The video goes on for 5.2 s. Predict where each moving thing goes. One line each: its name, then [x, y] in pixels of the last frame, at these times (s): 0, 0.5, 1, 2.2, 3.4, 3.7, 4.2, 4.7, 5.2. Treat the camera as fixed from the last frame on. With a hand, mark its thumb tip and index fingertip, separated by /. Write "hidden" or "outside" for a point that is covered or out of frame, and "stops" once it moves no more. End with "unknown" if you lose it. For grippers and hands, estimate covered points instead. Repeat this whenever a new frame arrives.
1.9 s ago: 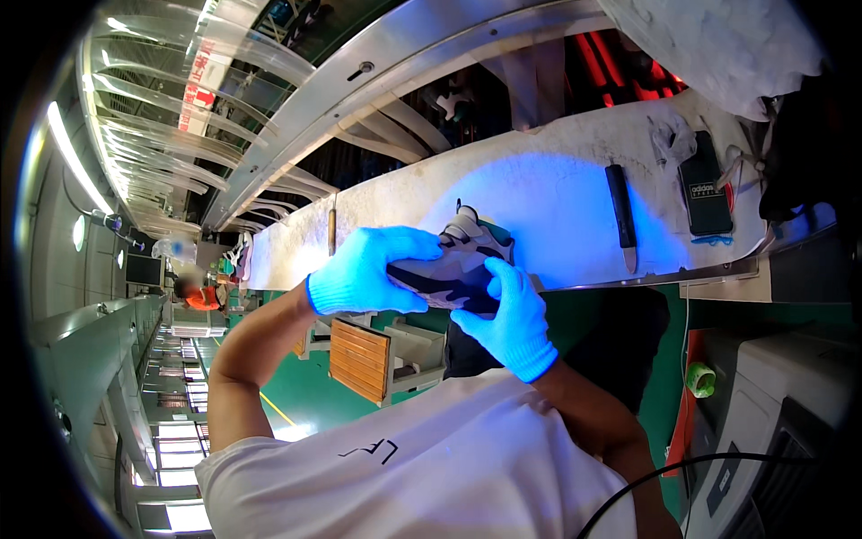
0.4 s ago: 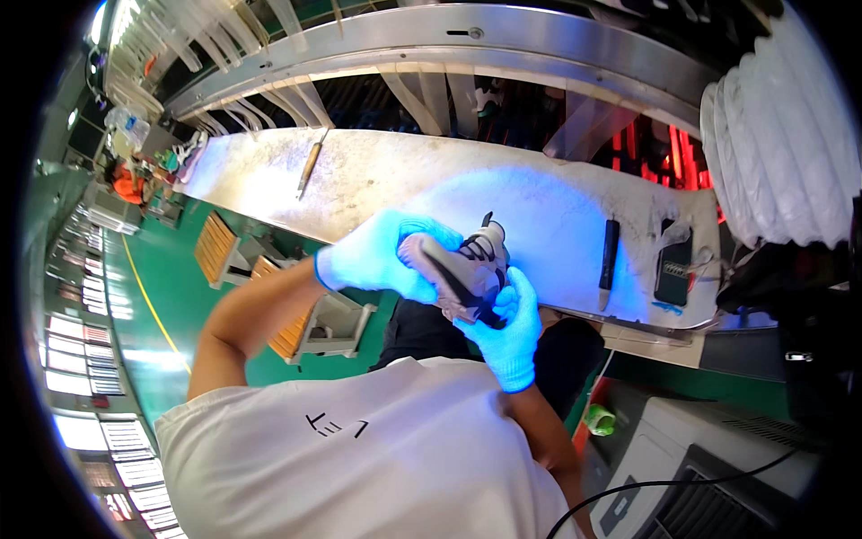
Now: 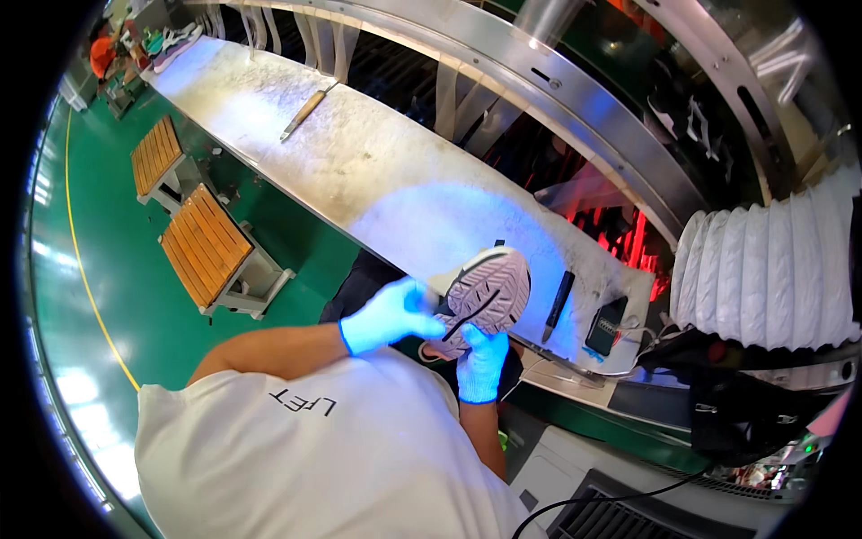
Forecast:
grey, black and pink sneaker with sole: [482, 294] [477, 314] [444, 281] [468, 316] [463, 266] [459, 247] [451, 260] [535, 274] [515, 271]
left hand: [447, 329]/[446, 292] [452, 351]/[443, 315] [420, 351]/[420, 330] [448, 359]/[446, 308] [443, 300]/[450, 269] [453, 301]/[470, 267] [422, 227]/[453, 206] [508, 286]/[527, 242] [482, 283]/[507, 236]
right hand: [462, 327]/[489, 295] [479, 342]/[514, 302] [418, 339]/[453, 294] [459, 355]/[492, 338] [454, 306]/[484, 272] [459, 285]/[469, 269] [509, 255]/[498, 254] [579, 294]/[578, 255] [559, 316]/[564, 252]

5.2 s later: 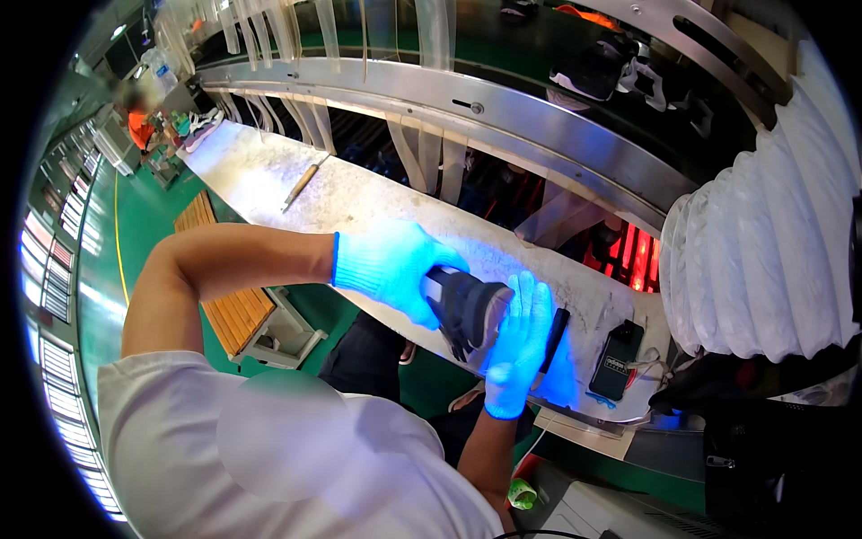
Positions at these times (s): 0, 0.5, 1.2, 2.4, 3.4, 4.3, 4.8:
grey, black and pink sneaker with sole: [467, 310] [477, 319] [484, 335] [460, 368] [407, 308] stops
black-handled knife tool: [554, 340] [554, 340] [554, 340] [554, 340] [483, 316] [465, 321] [461, 317]
left hand: [428, 324]/[460, 274] [435, 332]/[469, 282] [438, 338]/[476, 299] [431, 410]/[448, 385] [379, 353]/[408, 275] [388, 350]/[402, 276] [388, 345]/[403, 281]
right hand: [515, 355]/[536, 284] [483, 366]/[521, 295] [463, 378]/[517, 303] [473, 416]/[509, 365] [519, 281]/[509, 284] [533, 298]/[491, 300] [534, 292]/[499, 296]

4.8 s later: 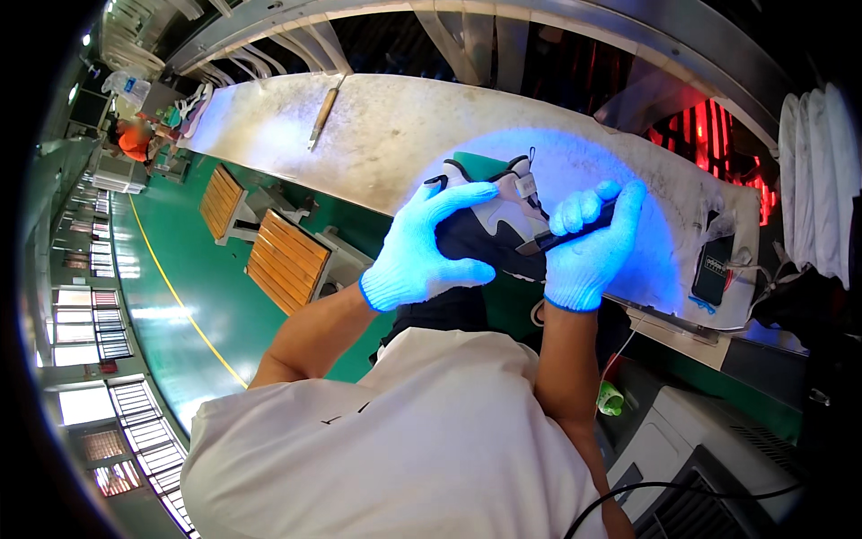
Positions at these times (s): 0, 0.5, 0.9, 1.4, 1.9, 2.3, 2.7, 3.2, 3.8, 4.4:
grey, black and pink sneaker with sole: [496, 222] [488, 223] [475, 217] [487, 219] [482, 196] [529, 209] [548, 222] [551, 220] [552, 221] [545, 232]
black-handled knife tool: [568, 229] [567, 216] [557, 222] [575, 218] [630, 247] [609, 221] [615, 226] [613, 215] [623, 221] [656, 231]
left hand: [483, 276]/[485, 195] [477, 263]/[477, 175] [478, 259]/[462, 159] [488, 261]/[470, 169] [545, 270]/[565, 233] [457, 212]/[481, 179] [525, 260]/[566, 155] [532, 267]/[579, 176] [540, 264]/[580, 185] [538, 278]/[573, 218]
right hand: [641, 189]/[605, 197] [605, 173]/[574, 196] [563, 178]/[545, 205] [583, 171]/[568, 202] [638, 213]/[636, 217] [580, 196]/[587, 202] [578, 191]/[587, 199] [676, 173]/[634, 171] [665, 181]/[639, 188] [567, 281]/[570, 262]

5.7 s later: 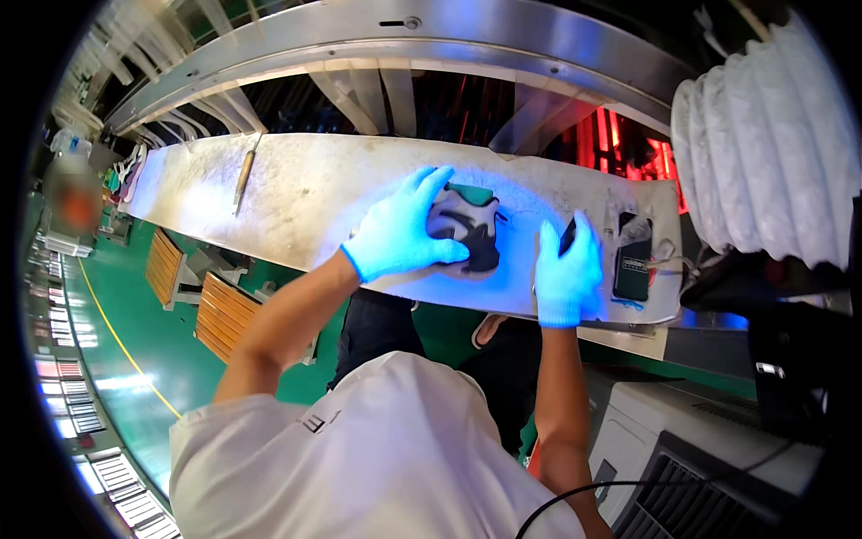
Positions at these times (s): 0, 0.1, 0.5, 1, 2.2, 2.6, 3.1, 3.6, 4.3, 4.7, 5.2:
grey, black and pink sneaker with sole: [461, 229] [459, 223] [429, 212] [426, 216] hidden hidden hidden hidden hidden hidden hidden
black-handled knife tool: [567, 240] [573, 242] [512, 274] [492, 267] [568, 235] [554, 241] stops
black shoe sole with pink tread: hidden hidden hidden outside outside [415, 65] [494, 224] [467, 220] [482, 237] [490, 243] [485, 267]
grey sneaker upper on teal last: hidden hidden hidden hidden hidden hidden hidden [297, 116] [381, 219] [386, 253] [406, 267]
left hand: [459, 255]/[446, 168] [442, 263]/[449, 181] [404, 261]/[398, 198] [403, 264]/[394, 203] outside [439, 189]/[451, 175] [360, 94]/[337, 79] [286, 105]/[274, 100] [399, 208]/[377, 158] [411, 328]/[425, 322] [393, 342]/[411, 338]
right hand: [546, 227]/[584, 212] [556, 227]/[588, 206] [503, 255]/[509, 256] [480, 257]/[486, 256] [551, 240]/[577, 218] [502, 268]/[554, 239] [507, 288]/[499, 258] [484, 289]/[478, 251] [495, 301]/[495, 271] [499, 308]/[500, 280] [466, 323]/[496, 295]

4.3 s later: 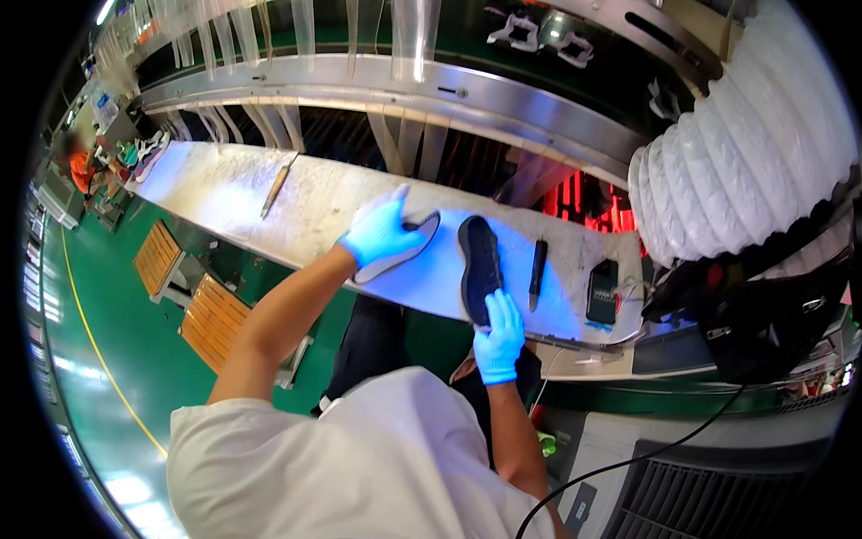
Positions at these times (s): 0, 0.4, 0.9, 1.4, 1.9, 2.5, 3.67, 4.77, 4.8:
black shoe sole with pink tread: [480, 269] [486, 274] [479, 295] [471, 289] [471, 338] [466, 348] [438, 341] [415, 304] [414, 303]
grey sneaker upper on teal last: [401, 243] [404, 269] [415, 286] [412, 279] [462, 269] [465, 290] [457, 279] [452, 271] [452, 270]
left hand: [418, 235]/[404, 193] [416, 336]/[432, 329] [397, 349]/[415, 345] [389, 324]/[406, 324] [469, 296]/[465, 259] [465, 343]/[451, 330] [449, 329]/[461, 306] [429, 307]/[429, 278] [426, 306]/[425, 276]
right hand: [486, 324]/[489, 297] [490, 329]/[493, 303] [463, 337]/[489, 316] [474, 339]/[484, 314] [488, 322]/[500, 300] [476, 340]/[489, 326] [437, 332]/[478, 296] [397, 308]/[447, 271] [395, 309]/[447, 270]

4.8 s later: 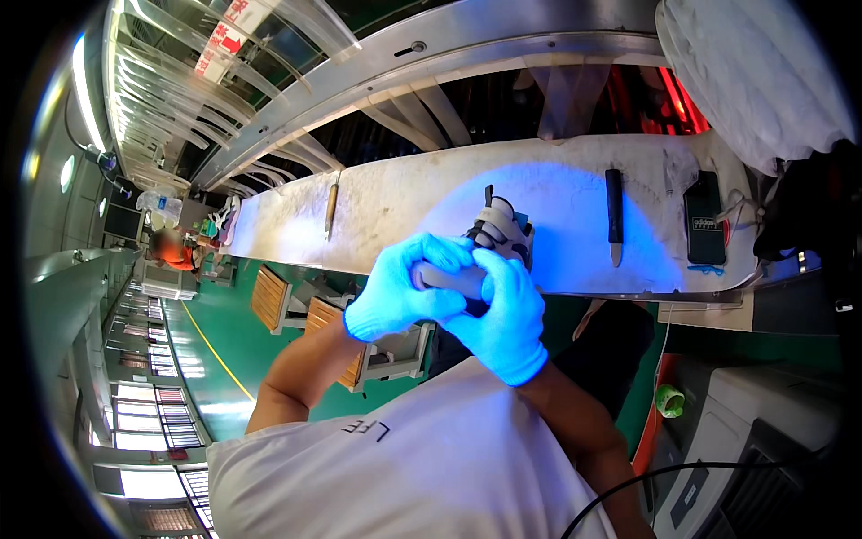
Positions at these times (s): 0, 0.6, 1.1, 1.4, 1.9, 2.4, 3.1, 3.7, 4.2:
black shoe sole with pink tread: [458, 296] [457, 286] [459, 278] [457, 276] [454, 272] [461, 296] [456, 291] [445, 285] [504, 285]
grey sneaker upper on teal last: [485, 251] [476, 242] [477, 237] [476, 235] [477, 233] [481, 260] [478, 256] [476, 247] [525, 245]
left hand: [458, 303]/[453, 268] [446, 292]/[441, 251] [438, 280]/[440, 244] [430, 281]/[436, 243] [464, 269]/[444, 235] [433, 310]/[466, 252] [427, 303]/[464, 243] [489, 289]/[460, 250] [481, 314]/[473, 260]
right hand: [435, 310]/[478, 253] [449, 298]/[481, 250] [452, 296]/[484, 252] [455, 293]/[485, 248] [444, 280]/[477, 241] [457, 314]/[493, 265] [459, 306]/[500, 259] [454, 297]/[488, 247] [513, 321]/[552, 269]

